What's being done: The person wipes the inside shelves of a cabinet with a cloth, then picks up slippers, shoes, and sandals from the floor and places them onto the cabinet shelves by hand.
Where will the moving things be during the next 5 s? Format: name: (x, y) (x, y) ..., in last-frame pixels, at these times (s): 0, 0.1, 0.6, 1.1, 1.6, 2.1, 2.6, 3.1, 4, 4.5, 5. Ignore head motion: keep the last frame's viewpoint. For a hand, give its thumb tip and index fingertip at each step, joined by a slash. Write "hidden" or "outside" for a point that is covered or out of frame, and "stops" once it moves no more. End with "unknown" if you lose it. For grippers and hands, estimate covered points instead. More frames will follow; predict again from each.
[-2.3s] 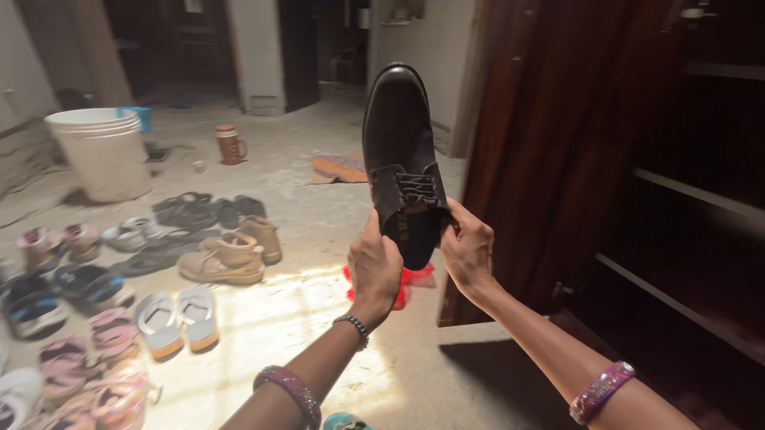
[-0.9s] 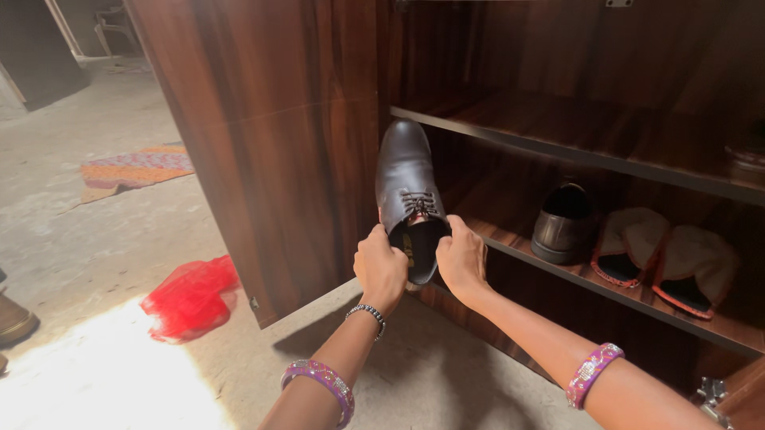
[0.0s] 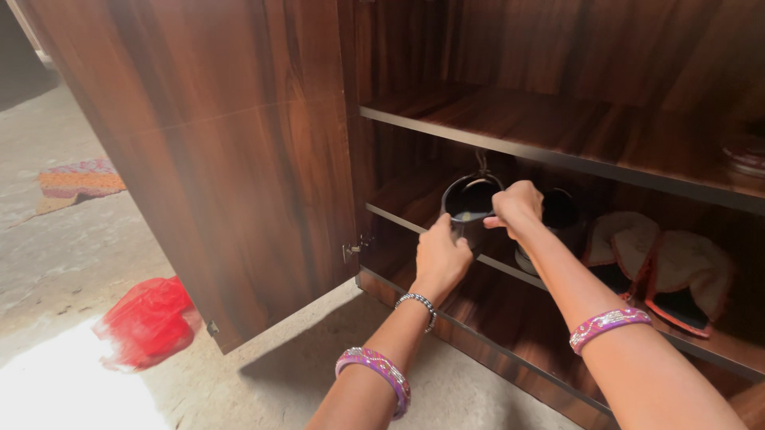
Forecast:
black lace-up dress shoe: (471, 208) (477, 204) (489, 211) (497, 210) (505, 210) (516, 218) stops
left hand: (460, 238)/(448, 220) (472, 241)/(454, 210) (490, 247)/(469, 212) (498, 246)/(478, 208) (501, 253)/(489, 214) (411, 241)/(400, 203) (239, 310)/(241, 266) outside outside outside outside
right hand: (509, 203)/(503, 211) (514, 199)/(511, 204) (517, 198)/(518, 206) (510, 191)/(524, 194) (527, 202)/(537, 201) (440, 198)/(435, 198) (232, 267)/(236, 263) outside outside outside outside

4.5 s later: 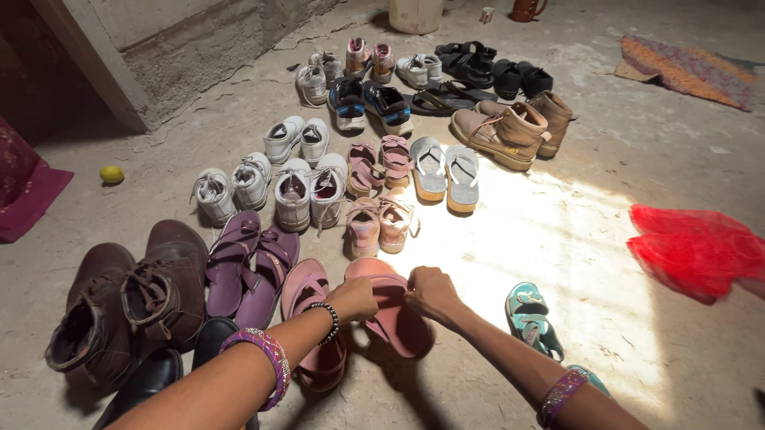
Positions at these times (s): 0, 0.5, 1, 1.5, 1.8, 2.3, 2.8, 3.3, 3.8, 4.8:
pink strappy sandal: (390, 308) (471, 208) outside outside hidden hidden hidden hidden hidden outside
left hand: (362, 306)/(361, 303) (461, 265)/(425, 220) (644, 223)/(617, 157) outside outside outside outside outside outside outside
right hand: (414, 293)/(414, 290) (504, 223)/(517, 210) outside outside outside outside outside outside outside outside

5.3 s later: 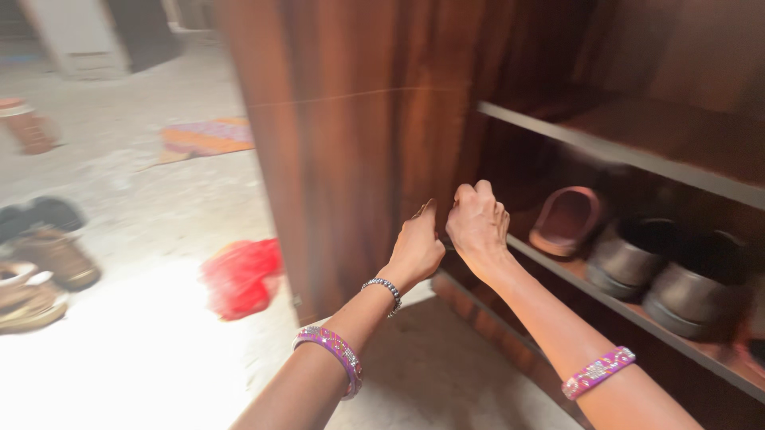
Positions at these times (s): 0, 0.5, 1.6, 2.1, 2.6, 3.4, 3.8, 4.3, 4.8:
pink strappy sandal: hidden hidden outside outside outside outside outside outside (221, 155)
left hand: (430, 242)/(429, 201) (254, 304)/(257, 271) outside outside outside outside outside outside (189, 241)/(203, 199)
right hand: (461, 202)/(459, 201) (245, 254)/(253, 250) outside outside outside outside outside (52, 308)/(55, 250) (325, 244)/(334, 214)

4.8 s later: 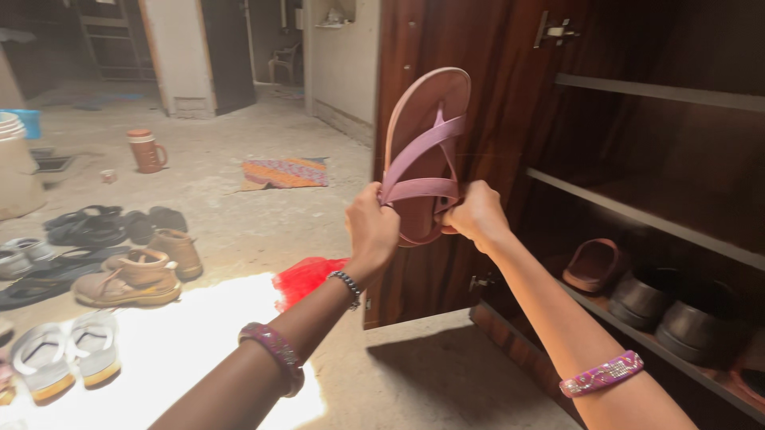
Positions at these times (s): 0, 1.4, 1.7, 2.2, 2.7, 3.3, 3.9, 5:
pink strappy sandal: (424, 158) (555, 231) (555, 224) (543, 226) (546, 229) (541, 226) (570, 234) (570, 234)
left hand: (380, 203)/(384, 184) (547, 266)/(533, 266) (540, 259)/(533, 248) (531, 256)/(523, 240) (531, 260)/(526, 240) (526, 242)/(517, 224) (476, 223)/(472, 202) (206, 379)/(212, 367)
right hand: (442, 217)/(445, 203) (570, 252)/(569, 249) (569, 237)/(563, 238) (557, 236)/(551, 236) (559, 236)/(556, 236) (551, 224)/(551, 221) (492, 203)/(490, 206) (216, 359)/(220, 355)

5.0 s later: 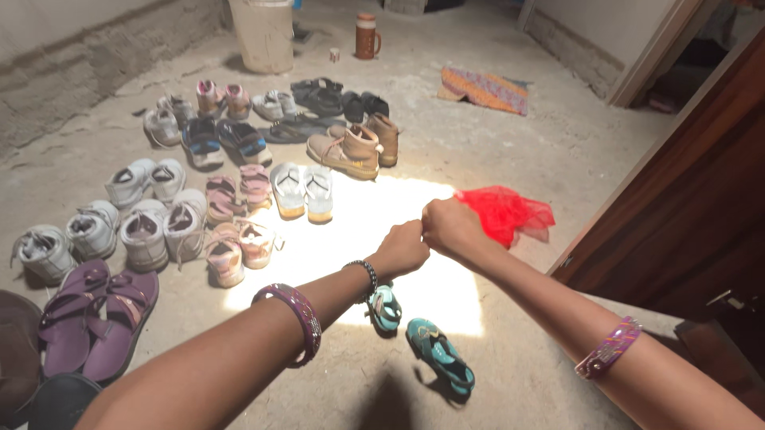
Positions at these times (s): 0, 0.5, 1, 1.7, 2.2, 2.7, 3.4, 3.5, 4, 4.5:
small teal sandal: (440, 357) (440, 357) (436, 340) (449, 314) (535, 254) (687, 226) outside outside outside outside
left hand: (418, 245)/(420, 238) (434, 340)/(428, 336) (431, 350)/(423, 340) (437, 327)/(425, 319) (519, 273)/(505, 265) (662, 245)/(645, 231) outside outside outside outside
right hand: (429, 232)/(432, 230) (441, 333)/(454, 320) (447, 356)/(452, 345) (473, 316)/(471, 317) (566, 263)/(563, 259) (723, 252)/(719, 257) outside outside outside outside

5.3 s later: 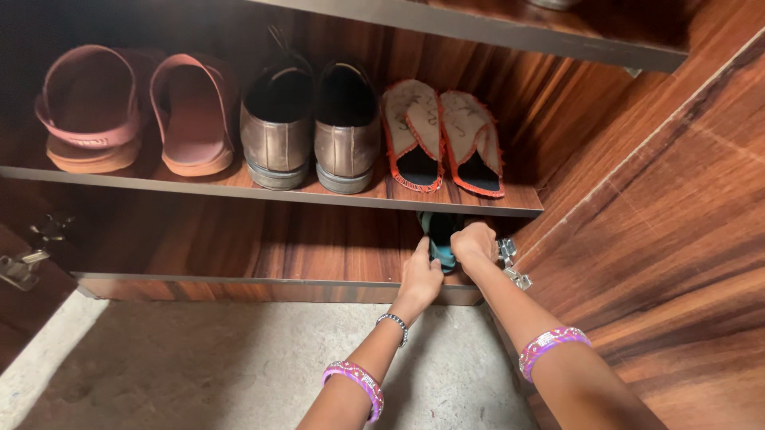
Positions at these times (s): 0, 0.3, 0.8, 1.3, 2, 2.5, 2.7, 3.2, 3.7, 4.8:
small teal sandal: (441, 240) (443, 241) (430, 228) (430, 228) hidden hidden hidden hidden hidden hidden
left hand: (435, 262)/(425, 237) (435, 258)/(430, 241) (398, 250)/(392, 228) (246, 239)/(241, 227) outside unknown
right hand: (463, 237)/(464, 243) (459, 240)/(459, 246) (411, 250)/(424, 252) (251, 244)/(257, 252) outside unknown

